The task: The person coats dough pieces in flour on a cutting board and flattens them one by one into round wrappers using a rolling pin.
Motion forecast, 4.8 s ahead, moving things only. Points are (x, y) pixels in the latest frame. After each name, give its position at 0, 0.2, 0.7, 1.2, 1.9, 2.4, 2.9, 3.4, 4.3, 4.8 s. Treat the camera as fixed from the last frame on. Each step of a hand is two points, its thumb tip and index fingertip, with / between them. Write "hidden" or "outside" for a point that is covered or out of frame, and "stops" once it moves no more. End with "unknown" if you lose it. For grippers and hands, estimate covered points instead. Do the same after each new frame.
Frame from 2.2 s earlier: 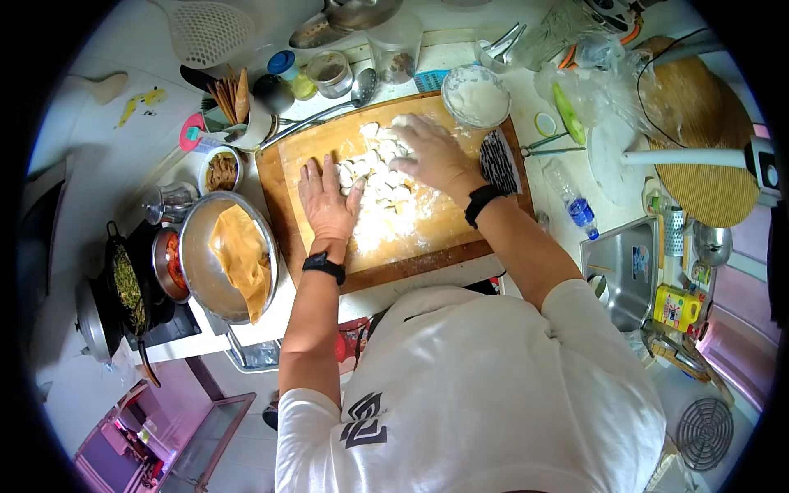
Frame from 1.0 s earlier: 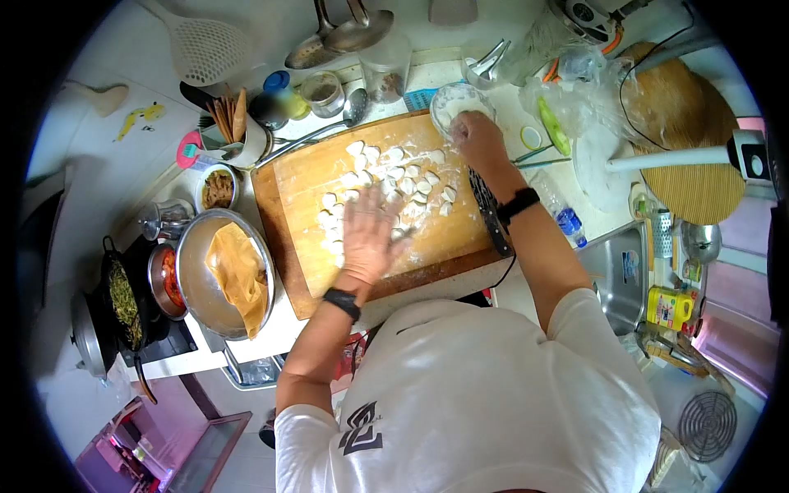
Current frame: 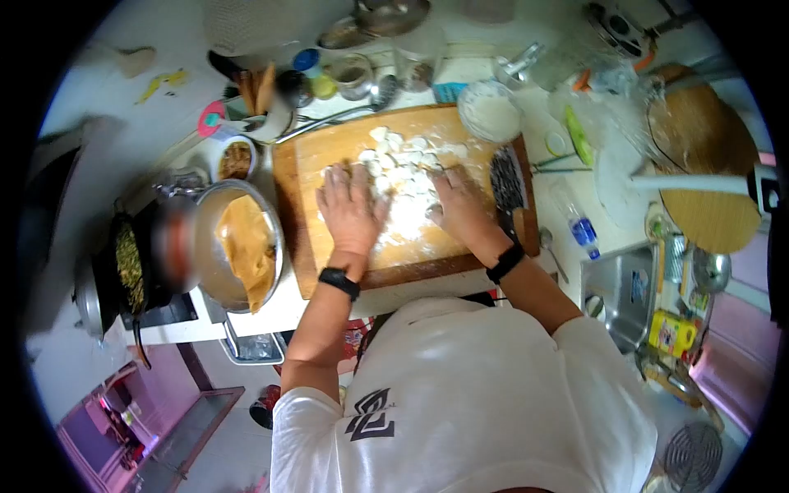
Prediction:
tapered wooden rolling pin: (265, 89) (265, 89) (275, 77) (281, 150) (303, 260) (397, 249) (389, 248) (393, 247) (403, 249) (396, 245)
left hand: (383, 197)/(359, 164) (372, 230)/(356, 208) (302, 91)/(260, 71) (249, 94)/(239, 89) (221, 306)/(232, 293) (338, 256)/(347, 255) (339, 249)/(348, 251) (342, 248)/(352, 252) (342, 253)/(349, 255) (347, 248)/(353, 267)
right hand: (431, 211)/(437, 177) (450, 200)/(446, 175) (436, 224)/(439, 209) (417, 261)/(418, 254) (412, 227)/(407, 224) (447, 252)/(454, 236) (411, 234)/(404, 208) (409, 213)/(404, 209) (440, 205)/(450, 204) (438, 249)/(434, 228)

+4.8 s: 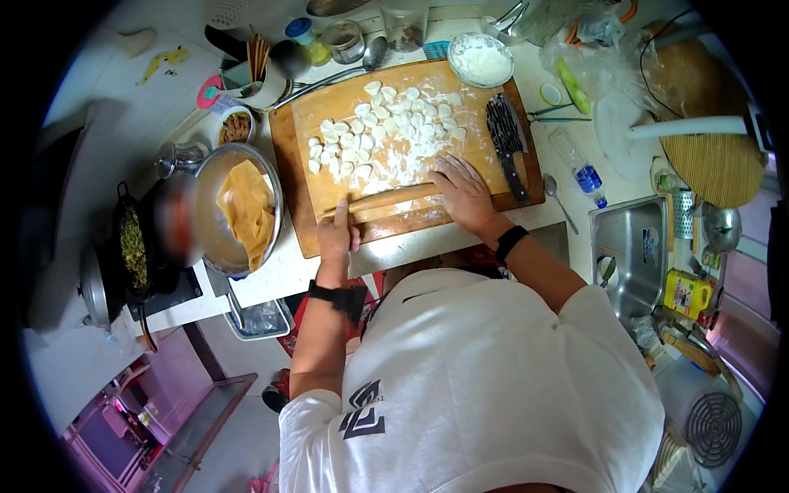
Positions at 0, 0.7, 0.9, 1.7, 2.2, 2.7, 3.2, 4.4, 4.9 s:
tapered wooden rolling pin: (397, 197) (411, 167) (418, 172) (407, 200) (410, 195) (408, 185) (403, 177) (425, 227) (403, 197)
white dough piece: hidden (406, 187) (404, 190) (398, 188) (398, 188) (398, 188) (398, 188) (379, 186) (389, 193)
left hand: (346, 200)/(353, 220) (399, 191)/(392, 190) (401, 202)/(397, 194) (401, 251)/(379, 206) (402, 251)/(384, 204) (400, 237)/(379, 191) (389, 212)/(360, 171) (388, 194)/(381, 196) (379, 229)/(355, 197)
right hand: (439, 195)/(433, 173) (465, 189)/(466, 172) (469, 196)/(470, 179) (439, 199)/(439, 166) (440, 195)/(440, 160) (433, 182)/(436, 146) (433, 168)/(439, 132) (464, 210)/(463, 205) (445, 190)/(442, 169)

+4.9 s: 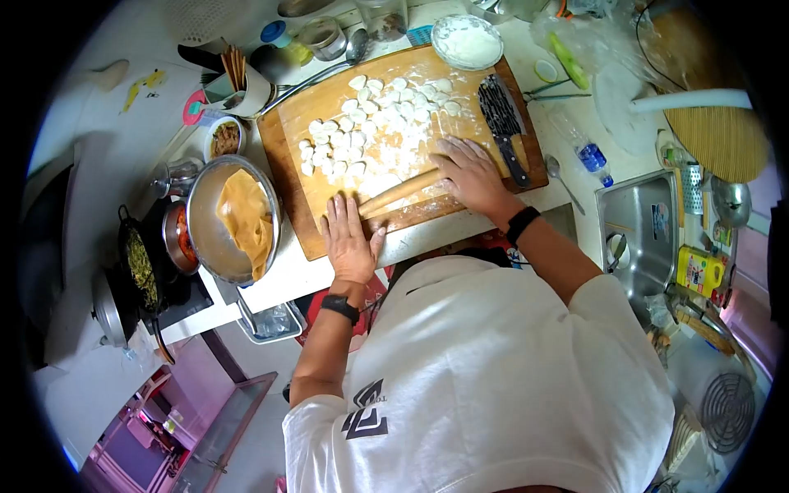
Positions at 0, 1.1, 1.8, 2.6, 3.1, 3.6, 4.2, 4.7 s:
tapered wooden rolling pin: (399, 192) (387, 171) (423, 118) (424, 129) (453, 150) (444, 179) (455, 171) (451, 175)
black-handled cleaver: (501, 117) (501, 117) (501, 117) (501, 117) (501, 117) (501, 117) (501, 117) (520, 92)
white dough piece: (385, 186) (385, 186) (345, 198) (326, 204) stops
white dough piece: hidden hidden hidden hidden (397, 171) (437, 168) stops
left hand: (378, 226)/(350, 197) (369, 197)/(332, 165) (378, 242)/(359, 207) (367, 166)/(358, 148) (401, 188)/(396, 173) (439, 217)/(431, 187) (436, 203)/(421, 163) (438, 206)/(422, 163)
right hand: (442, 181)/(437, 160) (437, 165)/(430, 140) (480, 158)/(485, 143) (479, 170)/(487, 156) (509, 171)/(515, 158) (498, 176)/(498, 165) (490, 167)/(496, 152) (525, 129)/(535, 113)

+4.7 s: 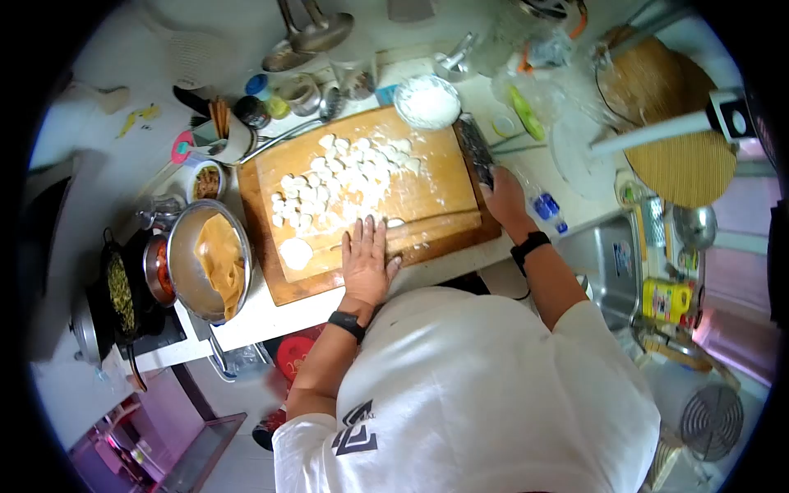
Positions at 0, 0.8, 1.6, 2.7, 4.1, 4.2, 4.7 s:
tapered wooden rolling pin: (407, 230) (400, 211) (402, 208) (411, 223) (422, 240) (426, 242) (421, 247)
white dough piece: (394, 223) (394, 223) (394, 223) (394, 223) (400, 220) (401, 219) (367, 228)
left hand: (395, 259)/(380, 220) (401, 234)/(368, 204) (401, 225)/(361, 194) (413, 261)/(376, 223) (381, 215)/(379, 216) (383, 215)/(380, 217) (342, 224)/(329, 199)
right hand: (480, 183)/(490, 168) (426, 196)/(431, 158) (426, 196)/(431, 156) (441, 217)/(438, 179) (456, 220)/(451, 210) (461, 225)/(456, 214) (462, 228)/(457, 216)

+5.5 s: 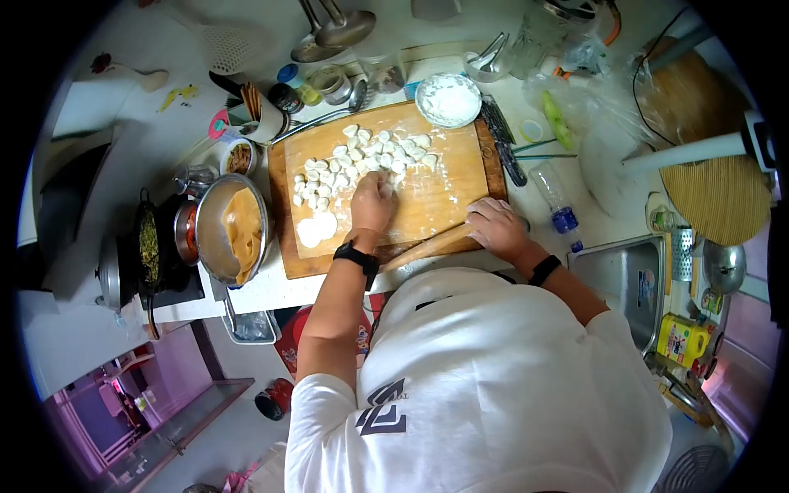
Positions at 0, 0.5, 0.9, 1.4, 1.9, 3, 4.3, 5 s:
tapered wooden rolling pin: (438, 243) (450, 233) (423, 193) (423, 194) (427, 209) (417, 193) (443, 225) (435, 238)
white dough piece: (392, 180) (425, 208) (419, 206) (419, 206) (419, 206) (419, 206) (425, 207) (315, 228)
left hand: (392, 192)/(388, 183) (431, 227)/(422, 199) (413, 215)/(383, 184) (412, 223)/(382, 188) (416, 256)/(389, 213) (405, 221)/(375, 185) (409, 202)/(405, 201) (401, 197)/(385, 169)
right hand: (475, 234)/(471, 223) (480, 225)/(480, 218) (456, 187)/(459, 159) (451, 192)/(453, 154) unknown

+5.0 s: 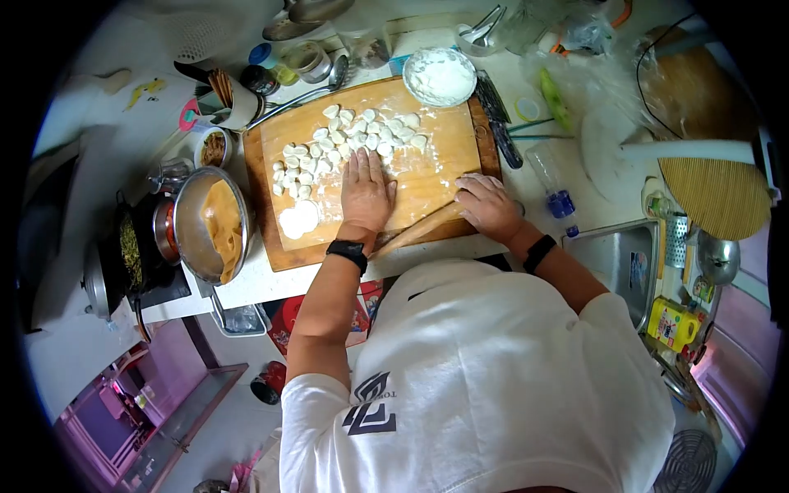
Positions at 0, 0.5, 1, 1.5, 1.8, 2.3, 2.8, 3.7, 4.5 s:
tapered wooden rolling pin: (427, 226) (425, 231) (436, 223) (409, 189) (419, 202) (411, 183) (407, 179) (413, 187) (436, 213)
white dough piece: hidden (381, 166) (413, 202) (410, 197) (410, 197) (410, 197) (410, 197) (410, 197) (417, 196)
left hand: (389, 181)/(370, 152) (372, 162)/(370, 152) (410, 203)/(403, 188) (399, 212)/(366, 178) (412, 240)/(383, 197) (402, 204)/(366, 169) (394, 198)/(356, 165) (399, 215)/(362, 176) (398, 190)/(394, 188)
right hand: (465, 208)/(461, 198) (467, 213)/(463, 203) (466, 215)/(460, 202) (439, 186)/(440, 148) (450, 194)/(451, 156) (440, 172)/(446, 135) (439, 163)/(446, 127) (444, 178)/(447, 137) (470, 205)/(467, 193)

